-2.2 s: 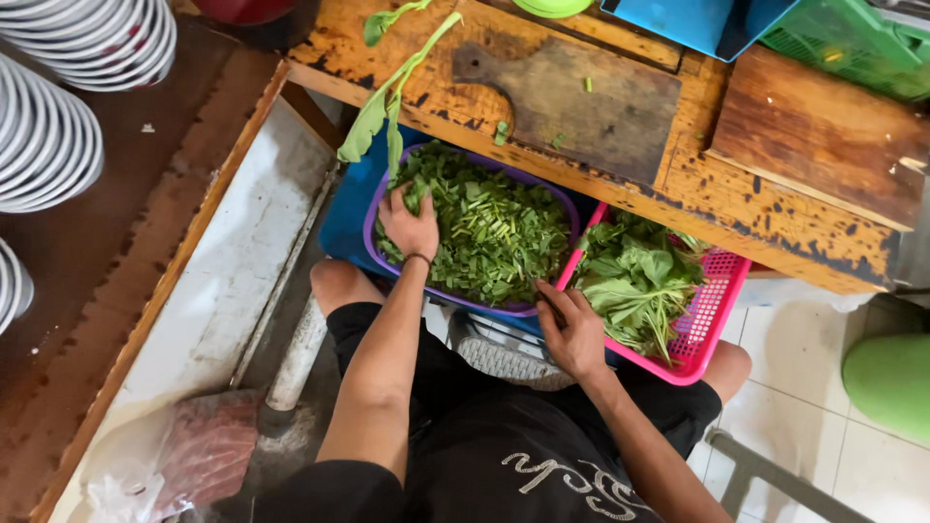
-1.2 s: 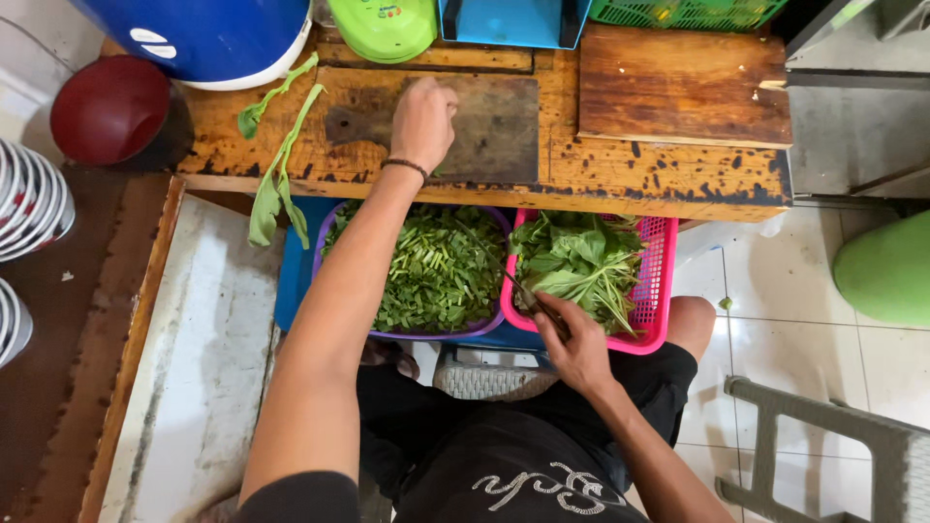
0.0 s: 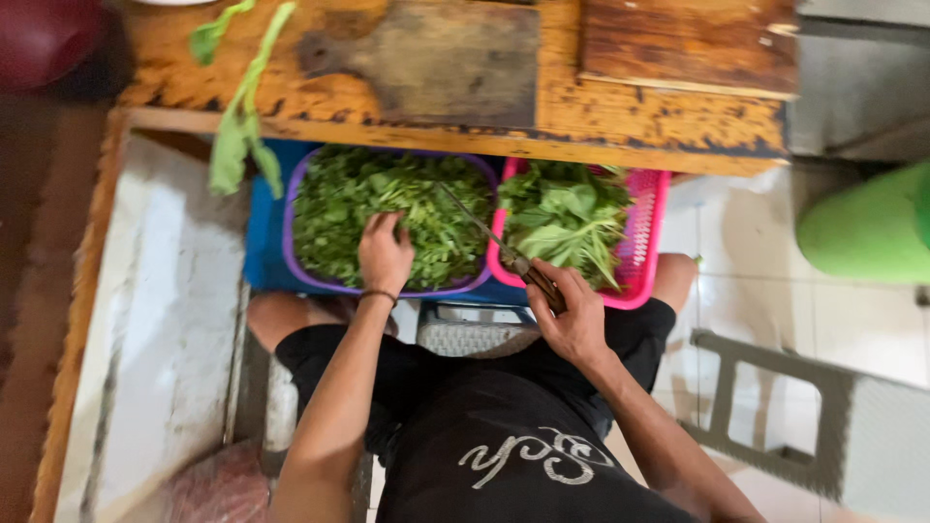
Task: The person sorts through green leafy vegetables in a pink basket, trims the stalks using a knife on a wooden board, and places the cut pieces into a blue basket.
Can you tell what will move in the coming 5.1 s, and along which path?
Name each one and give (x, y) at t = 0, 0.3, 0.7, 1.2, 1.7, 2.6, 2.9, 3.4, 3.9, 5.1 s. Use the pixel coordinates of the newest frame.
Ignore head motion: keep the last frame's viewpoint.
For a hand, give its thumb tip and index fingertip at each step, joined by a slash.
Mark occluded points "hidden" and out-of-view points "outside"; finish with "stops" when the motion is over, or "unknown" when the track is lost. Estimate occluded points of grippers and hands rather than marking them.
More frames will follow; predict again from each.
knife with wooden handle: (501, 247) (623, 150) (653, 74) (632, 88) (640, 94) stops
left hand: (404, 230)/(403, 217) (434, 223)/(430, 197) (446, 269)/(432, 234) (453, 292)/(438, 238) (437, 298)/(427, 245) (435, 284)/(429, 237) (438, 286)/(430, 222) (370, 178)/(351, 153) (362, 187)/(349, 171) (366, 200)/(350, 189)
right hand: (529, 288)/(533, 264) (644, 217)/(652, 198) (663, 114)/(669, 86) (637, 124)/(639, 88) (442, 271)/(432, 237) (445, 232)/(439, 204) (456, 252)/(446, 226) (412, 199)/(431, 192) (402, 186)/(413, 170) (384, 201)/(394, 185)

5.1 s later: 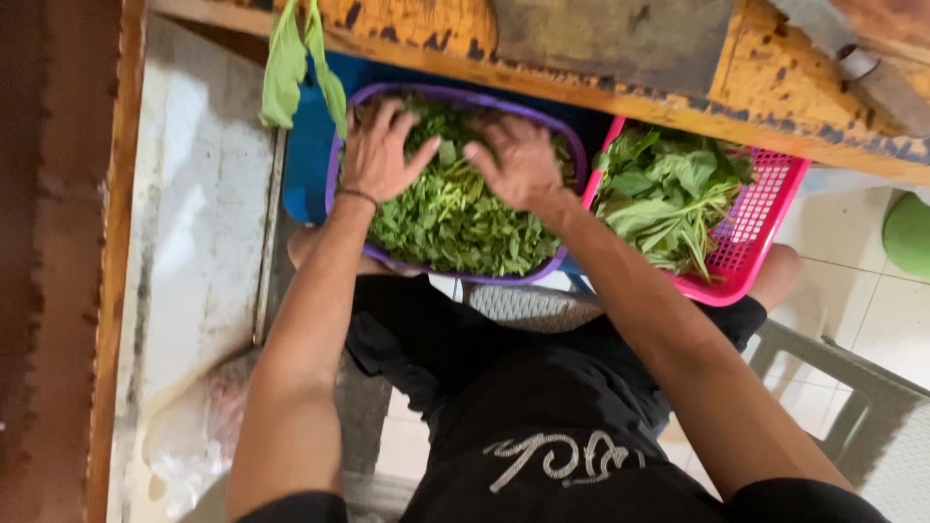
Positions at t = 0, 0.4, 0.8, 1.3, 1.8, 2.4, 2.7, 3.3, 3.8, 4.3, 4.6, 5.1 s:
knife with wooden handle: (837, 44) (837, 44) (807, 14) (820, 16) (844, 22) (879, 30) stops
bunch of leafy greens with pale stalks: hidden hidden hidden hidden hidden hidden hidden (752, 176) (845, 219) (864, 221) (845, 228) (815, 191)
left hand: (436, 142)/(415, 121) (421, 137)/(413, 126) (560, 211)/(553, 211) (682, 239)/(695, 219) (736, 261)/(720, 261) (686, 284)/(700, 271) (625, 303)/(639, 294) (686, 277)/(719, 257) (853, 222)/(884, 194) (885, 206)/(915, 183) (878, 159)/(903, 127) (854, 94)/(846, 52)
right hand: (462, 150)/(473, 127) (515, 174)/(518, 154) (837, 63)/(904, 16) (894, 77)/outside unknown

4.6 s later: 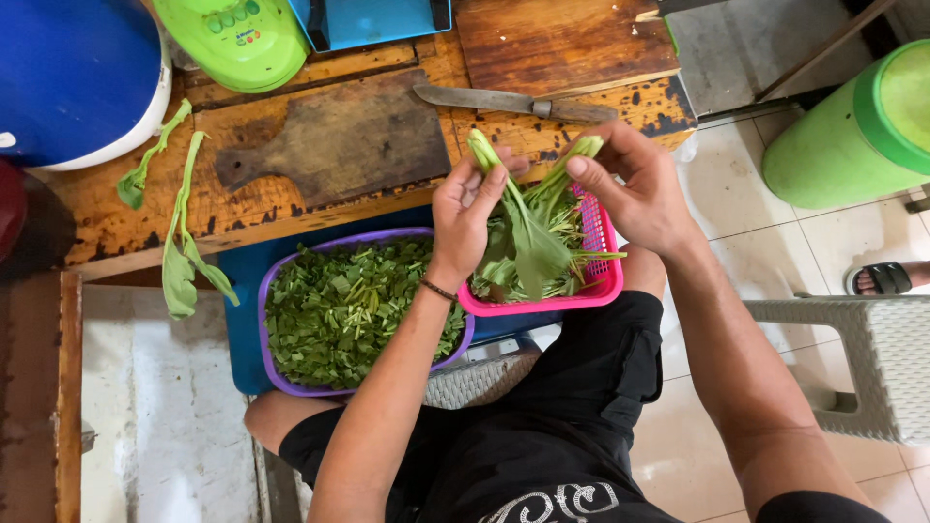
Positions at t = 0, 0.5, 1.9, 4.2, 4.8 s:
bunch of leafy greens with pale stalks: (529, 211) (496, 199) (423, 349) (550, 174) (518, 178)
left hand: (502, 168)/(512, 147) (457, 147)/(442, 131) (433, 318)/(434, 315) (577, 136)/(568, 135) (531, 126)/(527, 109)
right hand: (569, 164)/(571, 150) (597, 130)/(619, 124) (564, 184)/(561, 178) outside (592, 172)/(587, 156)

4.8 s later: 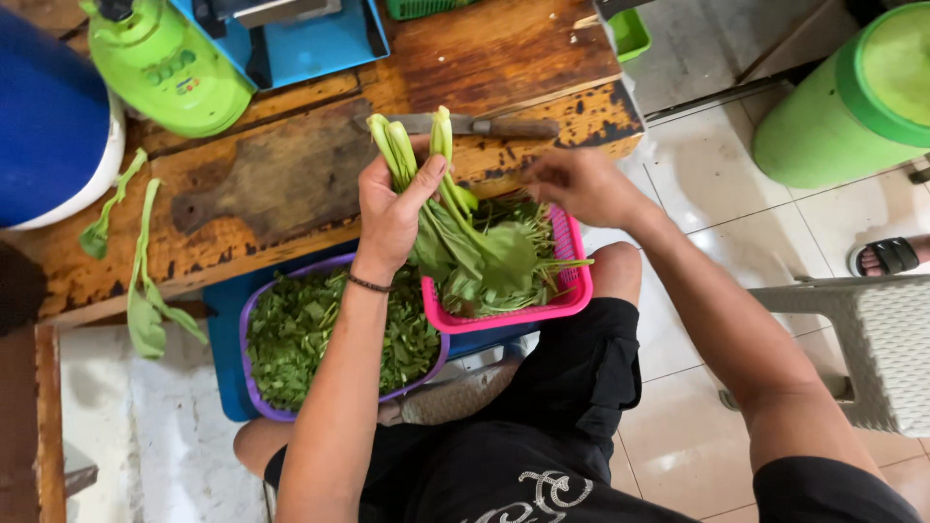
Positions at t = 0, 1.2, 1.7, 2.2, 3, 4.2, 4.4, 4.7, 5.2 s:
knife with wooden handle: (465, 126) (448, 124) (579, 119) (652, 103) (612, 76) (510, 67) (519, 106) (531, 143) (562, 30)
bunch of leafy greens with pale stalks: (439, 211) (285, 234) (363, 44) (488, 64) (483, 62) (513, 34) stops
trimmed stalk ends: hidden hidden hidden hidden (619, 34) (619, 34) (618, 38) (643, 36) hidden
left hand: (443, 160)/(441, 142) (333, 179)/(313, 182) (453, 26)/(447, 3) (593, 68)/(579, 29) (585, 58)/(583, 43) (542, 73)/(567, 95) (548, 128)/(568, 148) (562, 169)/(577, 187) (607, 58)/(632, 80)
right hand: (529, 191)/(525, 174) (486, 146)/(482, 115) (592, 156)/(597, 142) (653, 133)/(660, 115) (623, 110)/(623, 97) (625, 78)/(614, 47) (611, 65)/(599, 14) (627, 39)/(617, 23) (645, 30)/(642, 26)

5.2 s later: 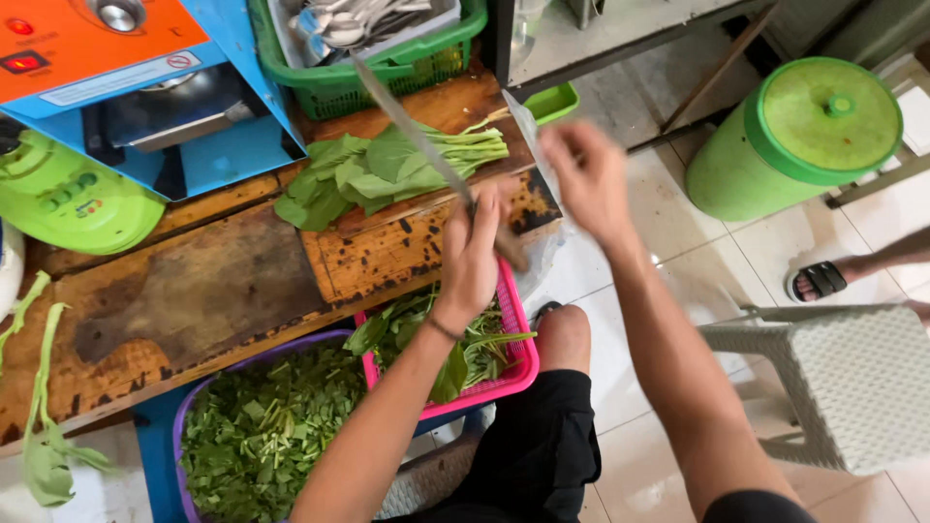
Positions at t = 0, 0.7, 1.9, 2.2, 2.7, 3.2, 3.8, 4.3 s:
knife with wooden handle: (443, 167) (542, 192) (253, 268) (72, 275) (69, 277) (54, 321) (126, 282) (233, 337)
bunch of leafy greens with pale stalks: (392, 169) (380, 167) (47, 325) (51, 372) (177, 432) (184, 418) (113, 348) (118, 325)
left hand: (489, 192)/(521, 201) (477, 163)/(454, 143) (71, 278)/(64, 272) outside (41, 436)/(71, 414) (48, 435)/(80, 395) (122, 328)/(117, 317) (201, 311)/(189, 284)
right hand: (537, 140)/(537, 132) (555, 230)/(532, 228) (293, 332)/(308, 327) (91, 352)/(126, 337) (135, 324)/(139, 298) (140, 332)/(143, 313) (141, 342)/(164, 331) (260, 374)/(263, 345)

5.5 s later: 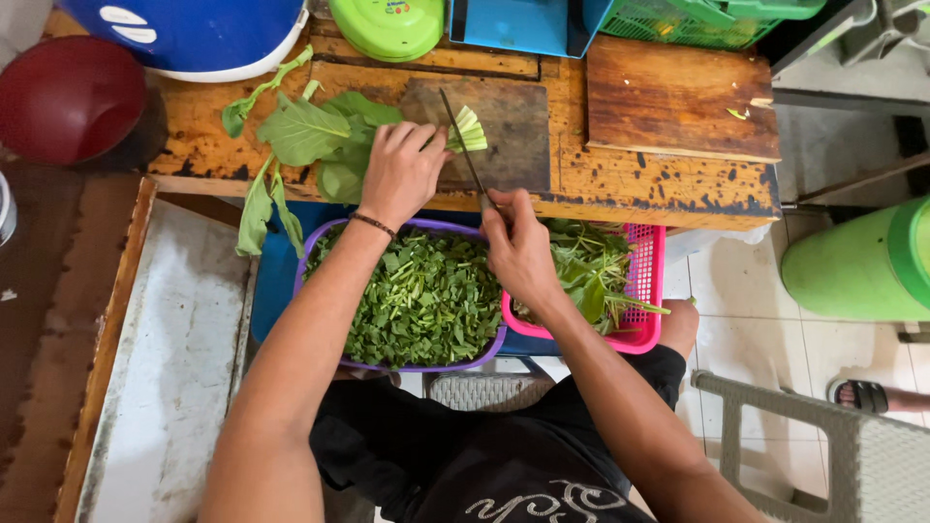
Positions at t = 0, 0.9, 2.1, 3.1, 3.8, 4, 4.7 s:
knife with wooden handle: (477, 174) (468, 170) (453, 188) (541, 131) stops
bunch of leafy greens with pale stalks: (360, 139) (357, 145) (341, 139) (314, 95) hidden hidden (310, 151)
handful of chopped stalk pieces: (468, 131) (468, 131) (468, 131) (445, 141) (446, 173) (447, 174) (424, 278)
left hand: (445, 153)/(444, 134) (435, 164)/(420, 132) (425, 156)/(416, 146) (353, 60)/(334, 56) unknown
right hand: (489, 213)/(489, 200) (480, 208)/(483, 191) (467, 220)/(465, 207) (412, 171)/(422, 106) (417, 185)/(449, 166) (414, 182)/(444, 177) (420, 275)/(418, 256)

